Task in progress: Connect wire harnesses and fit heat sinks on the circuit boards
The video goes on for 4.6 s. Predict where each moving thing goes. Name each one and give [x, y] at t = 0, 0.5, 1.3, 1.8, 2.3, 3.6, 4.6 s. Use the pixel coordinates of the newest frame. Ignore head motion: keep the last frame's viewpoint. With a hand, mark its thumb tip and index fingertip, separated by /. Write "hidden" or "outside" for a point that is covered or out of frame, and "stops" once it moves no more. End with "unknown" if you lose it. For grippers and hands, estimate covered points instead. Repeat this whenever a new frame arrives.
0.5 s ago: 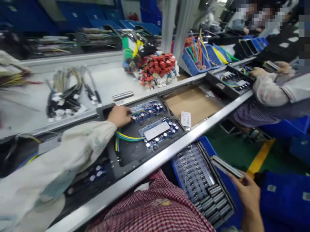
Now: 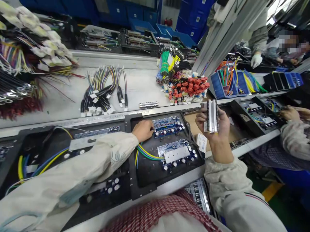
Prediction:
silver aluminum heat sink: [211, 116] [162, 121] [162, 125] [161, 126] [166, 124] [166, 125] [165, 128]
left hand: [153, 131]/[154, 130] [152, 131]/[153, 133] [151, 131]/[154, 130] [151, 130]/[153, 131] [151, 130]/[161, 122] [149, 132]/[162, 124] [149, 133]/[162, 126]
right hand: [214, 109]/[204, 109] [162, 125]/[156, 118] [163, 129]/[158, 122] [162, 129]/[157, 124] [178, 123]/[171, 118] [176, 125]/[170, 120] [176, 127]/[167, 121]

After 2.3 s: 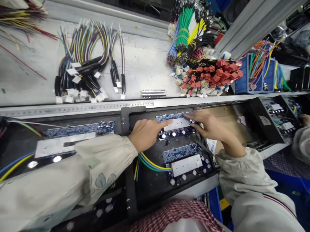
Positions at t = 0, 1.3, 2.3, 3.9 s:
left hand: [156, 130]/[170, 120] [153, 131]/[170, 122] [153, 132]/[170, 124] [181, 129]/[177, 130]
right hand: [193, 125]/[184, 117] [189, 126]/[180, 118] [188, 128]/[177, 119] unknown

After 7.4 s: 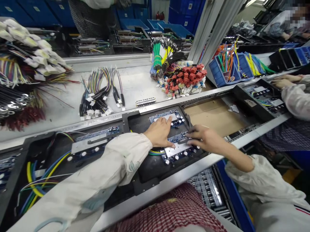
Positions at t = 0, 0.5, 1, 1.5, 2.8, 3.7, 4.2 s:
silver aluminum heat sink: [168, 119] [169, 118] [169, 119] [140, 131] stops
black-sleeved wire harness with white plug: hidden hidden hidden hidden outside [106, 129] [82, 127]
black clamp lever: [193, 137] [167, 152] stops
black clamp lever: [188, 121] [188, 121] [174, 117] [173, 118] [173, 118] hidden hidden
left hand: [174, 145]/[170, 117] [156, 125]/[164, 119] [154, 127]/[163, 119] [134, 131]/[144, 125] [76, 93]/[65, 85] [117, 132]/[112, 129] [91, 128]/[90, 126]
right hand: [190, 139]/[187, 136] [185, 128]/[189, 130] [174, 122]/[180, 123] [191, 118]/[187, 120] [192, 123]/[186, 126] [119, 145]/[129, 146] [123, 127]/[127, 128]

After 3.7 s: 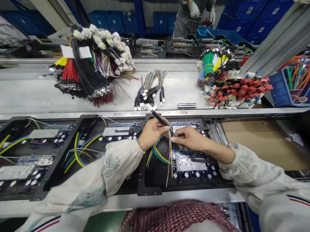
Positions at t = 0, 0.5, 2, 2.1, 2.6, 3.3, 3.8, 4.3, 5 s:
black-sleeved wire harness with white plug: [164, 122] [146, 116] [152, 112] [152, 112] [152, 112] stops
left hand: [172, 128]/[167, 124] [153, 118]/[150, 116] [157, 113]/[155, 111] [157, 113]/[155, 111] [157, 114]/[155, 111] [157, 113]/[156, 111] [158, 112]/[157, 111] [159, 113]/[158, 111] [160, 114]/[159, 112]
right hand: [172, 139]/[177, 143] [169, 124]/[171, 125] [169, 123]/[170, 122] [169, 124]/[170, 123] [168, 127]/[171, 127] [170, 123]/[170, 123] [166, 132]/[167, 133] [167, 126]/[168, 127] [168, 123]/[170, 123]

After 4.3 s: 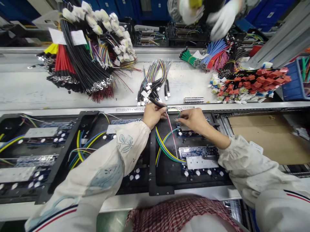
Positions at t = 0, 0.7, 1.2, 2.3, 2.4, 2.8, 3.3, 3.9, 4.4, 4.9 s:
black-sleeved wire harness with white plug: [161, 106] [162, 107] [163, 107] [165, 108] [165, 108] [165, 107] [164, 111] [169, 117] [161, 120] [161, 120]
left hand: [167, 108]/[166, 107] [168, 110]/[167, 107] [167, 109]/[166, 107] [167, 111]/[167, 108] [167, 111]/[167, 108] [167, 110]/[166, 108] [169, 113]/[166, 114] [166, 123]/[167, 125] [166, 89]/[166, 92] [166, 71]/[166, 71]
right hand: [176, 122]/[177, 123] [176, 120]/[178, 119] [187, 129]/[189, 131] [186, 116]/[187, 116] [186, 116]/[187, 117] [182, 130]/[182, 131] [176, 121]/[177, 120] [176, 118]/[177, 113] [173, 113]/[173, 109] [210, 122]/[206, 120]

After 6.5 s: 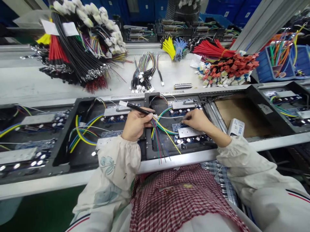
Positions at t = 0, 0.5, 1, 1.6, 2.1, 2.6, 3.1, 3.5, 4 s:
left hand: [157, 115]/[153, 112] [157, 116]/[153, 112] [157, 114]/[153, 112] [158, 115]/[154, 114] [159, 115]/[154, 114] [159, 114]/[155, 113] [161, 115]/[158, 114] stops
right hand: [183, 121]/[183, 122] [182, 122]/[182, 123] [181, 128]/[181, 126] [173, 126]/[174, 125] [172, 126]/[175, 126] [174, 131]/[174, 129] [172, 125]/[172, 124] stops

